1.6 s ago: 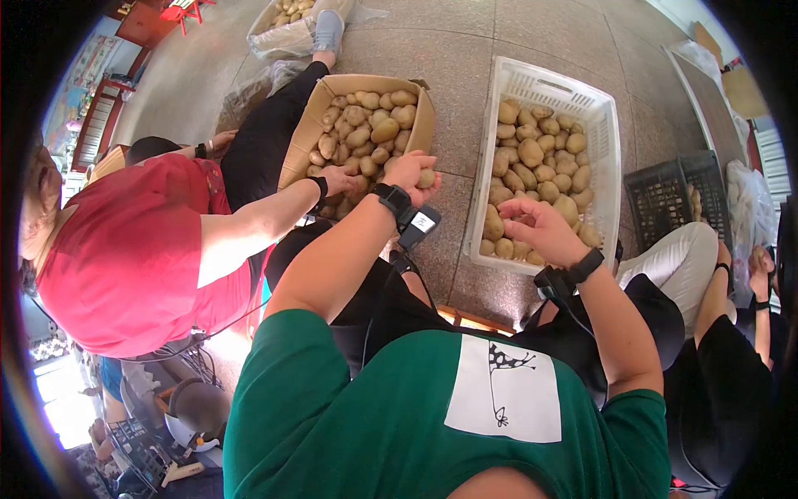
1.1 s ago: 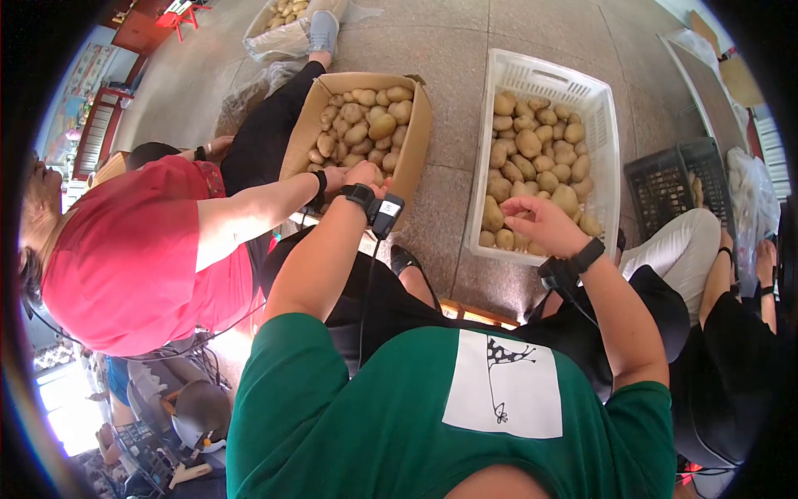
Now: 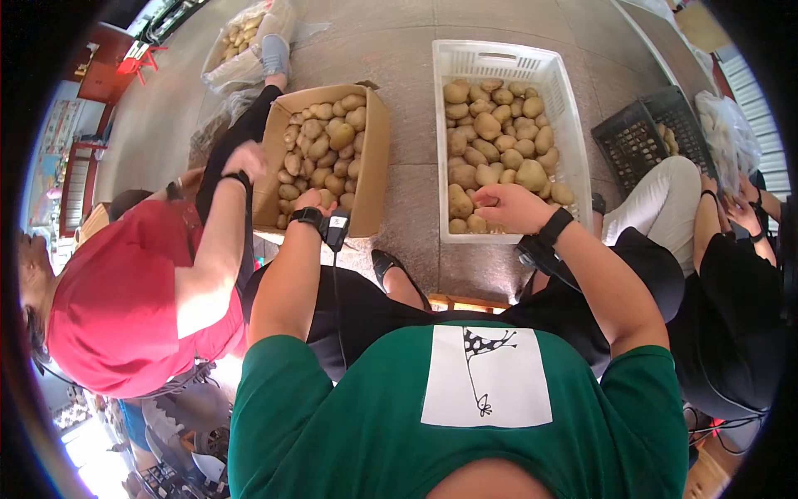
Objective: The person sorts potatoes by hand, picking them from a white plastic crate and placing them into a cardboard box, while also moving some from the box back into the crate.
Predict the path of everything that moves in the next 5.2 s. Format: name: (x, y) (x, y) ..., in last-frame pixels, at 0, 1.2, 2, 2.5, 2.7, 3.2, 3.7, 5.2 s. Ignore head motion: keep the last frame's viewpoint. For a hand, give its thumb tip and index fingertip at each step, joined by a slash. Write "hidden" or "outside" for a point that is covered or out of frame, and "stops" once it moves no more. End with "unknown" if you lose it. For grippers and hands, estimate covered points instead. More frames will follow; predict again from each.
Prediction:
oblong tan potato: hidden hidden (514, 192) (495, 173) (481, 164) (431, 164) (335, 173) hidden
left hand: (316, 191)/(315, 187) (415, 145)/(418, 142) (417, 147)/(422, 148) (431, 150)/(436, 154) (446, 153)/(454, 160) (430, 143)/(438, 151) (332, 158)/(335, 165) (348, 169)/(352, 168)
right hand: (481, 213)/(481, 200) (518, 194)/(528, 165) (514, 213)/(514, 184) (491, 195)/(490, 166) (477, 182)/(479, 155) (462, 189)/(457, 166) (465, 196)/(461, 178) (482, 208)/(482, 192)

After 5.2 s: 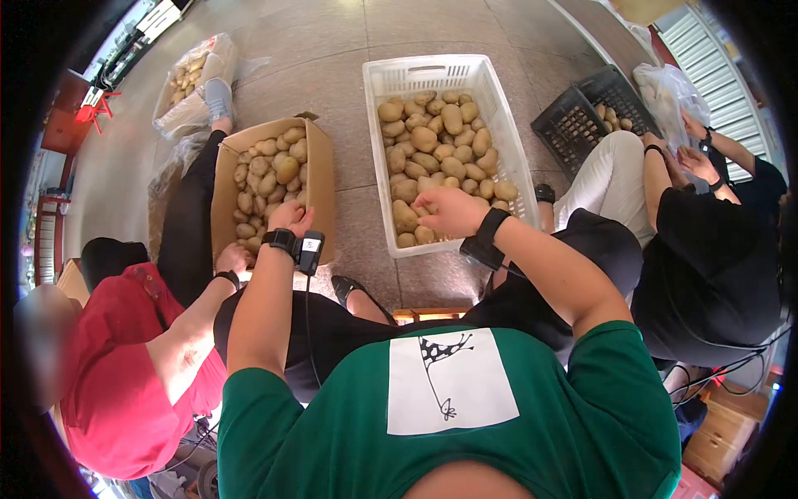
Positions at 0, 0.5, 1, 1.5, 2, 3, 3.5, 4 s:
oval tan potato: hidden hidden hidden (485, 188) (436, 195) (310, 199) (287, 229) (285, 229)
left hand: (297, 202)/(300, 200) (332, 176)/(337, 177) (317, 172)/(322, 171) (323, 173)/(328, 172) (358, 183)/(366, 189) (309, 191)/(306, 185) (279, 222)/(277, 216) (277, 232)/(274, 217)
right hand: (425, 221)/(423, 205) (477, 191)/(484, 177) (495, 206)/(498, 194) (492, 213)/(495, 205) (437, 207)/(433, 192) (412, 219)/(405, 208) (425, 219)/(421, 207) (444, 215)/(444, 200)

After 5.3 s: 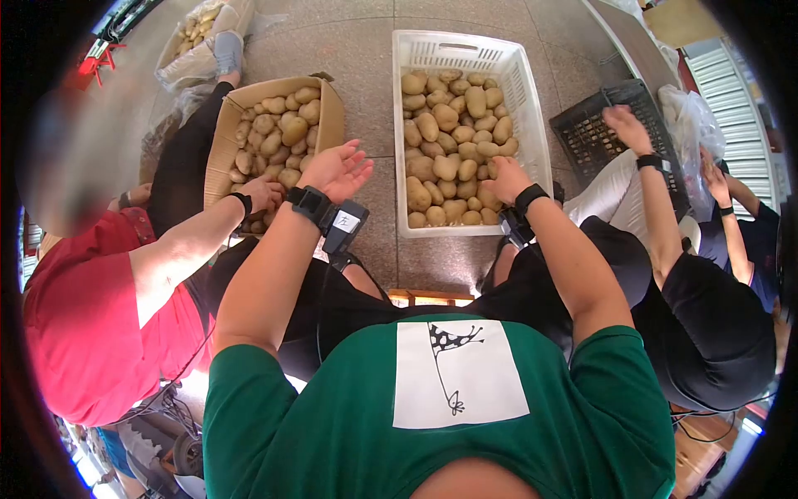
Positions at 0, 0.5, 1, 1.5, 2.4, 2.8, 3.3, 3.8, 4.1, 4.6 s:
round brown potato: hidden hidden (481, 164) (380, 172) (294, 181) hidden hidden hidden hidden hidden
left hand: (353, 146)/(356, 143) (349, 144)/(354, 142) (351, 144)/(355, 142) (374, 147)/(381, 152) (285, 170)/(294, 187) (284, 185)/(288, 186) (333, 154)/(339, 158) (345, 145)/(352, 148) stops
right hand: (486, 183)/(495, 158) (485, 186)/(491, 157) (479, 180)/(479, 166) (408, 174)/(402, 151) (433, 192)/(432, 182) (442, 200)/(443, 187) (453, 196)/(455, 180) (445, 180)/(446, 153) (441, 183)/(438, 155) (442, 193)/(435, 169)

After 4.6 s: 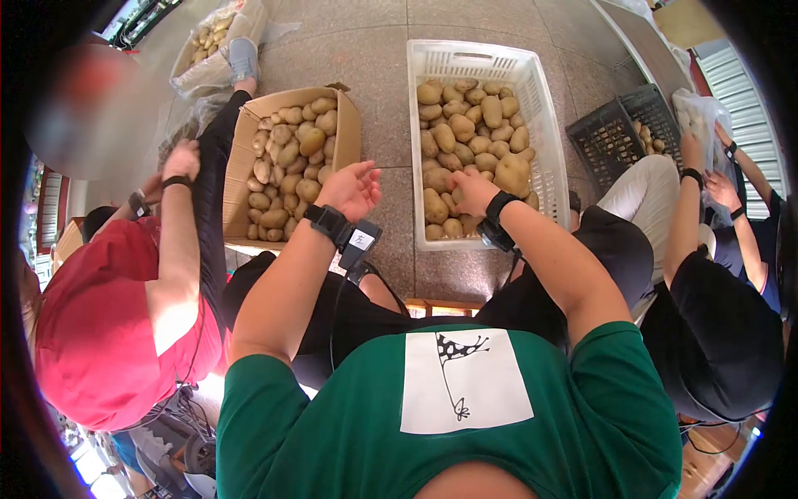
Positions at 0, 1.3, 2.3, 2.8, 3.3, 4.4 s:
small tan potato: (458, 193) (319, 188) hidden hidden hidden hidden
left hand: (369, 164)/(373, 168) (323, 165)/(325, 175) (307, 190)/(308, 202) (304, 199)/(306, 197) (348, 167)/(353, 170) (354, 162)/(359, 164)
right hand: (460, 208)/(453, 183) (448, 207)/(445, 187) (461, 214)/(461, 191) (459, 219)/(460, 194) (467, 209)/(467, 185) (500, 190)/(511, 154)

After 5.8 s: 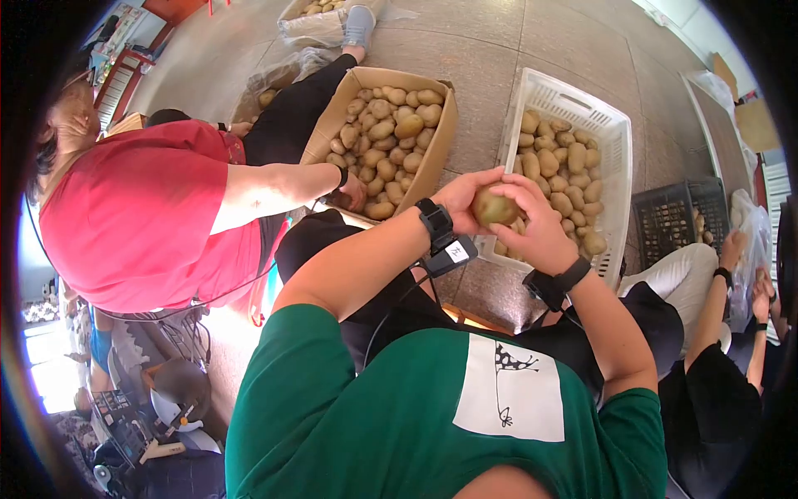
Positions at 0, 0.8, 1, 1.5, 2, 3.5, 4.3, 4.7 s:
large greenish-yellow potato: (495, 207) (394, 182) (395, 182) (397, 183) (390, 173) (375, 203) hidden hidden
small pale potato: hidden hidden hidden hidden hidden (569, 227) (435, 177) (376, 155)
left hand: (499, 167)/(516, 188) (394, 158)/(394, 169) (394, 160)/(394, 172) (391, 169)/(395, 175) (385, 165)/(382, 168) (506, 179)/(508, 186) (438, 157)/(437, 165) (381, 141)/(377, 148)
right hand: (504, 226)/(504, 189) (526, 225)/(525, 205) (528, 228)/(526, 210) (525, 236)/(526, 218) (533, 237)/(533, 220) (563, 242)/(571, 224) (572, 249)/(575, 237) (573, 255)/(576, 241)

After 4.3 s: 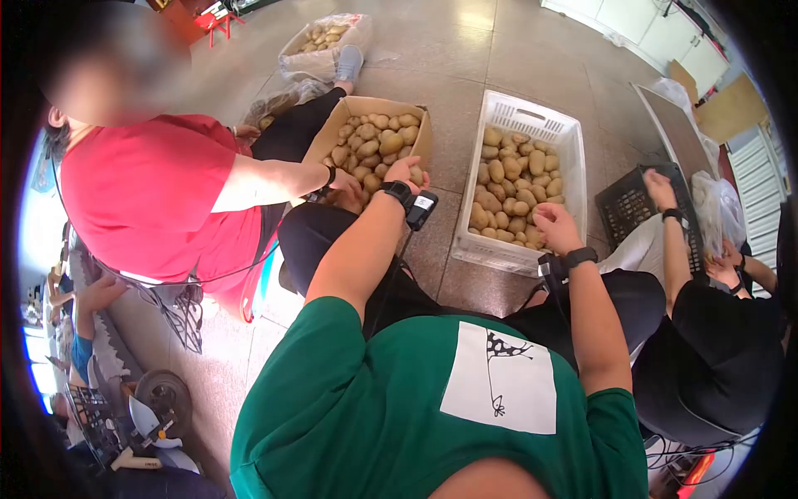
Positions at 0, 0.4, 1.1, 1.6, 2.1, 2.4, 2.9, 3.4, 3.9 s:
small pale potato: (415, 175) (365, 160) hidden hidden hidden hidden hidden hidden hidden
left hand: (417, 156)/(417, 165) (371, 147)/(366, 156) (378, 166)/(374, 175) (389, 161)/(391, 168) (428, 146)/(430, 152) (438, 148)/(441, 153) (450, 157)/(452, 161) stops
right hand: (535, 216)/(538, 210) (537, 220)/(539, 211) (526, 225)/(531, 217) (519, 231)/(524, 223) (535, 193)/(542, 181) (551, 209)/(561, 194) (545, 226)/(557, 205) (536, 225)/(550, 207) (527, 226)/(543, 213)

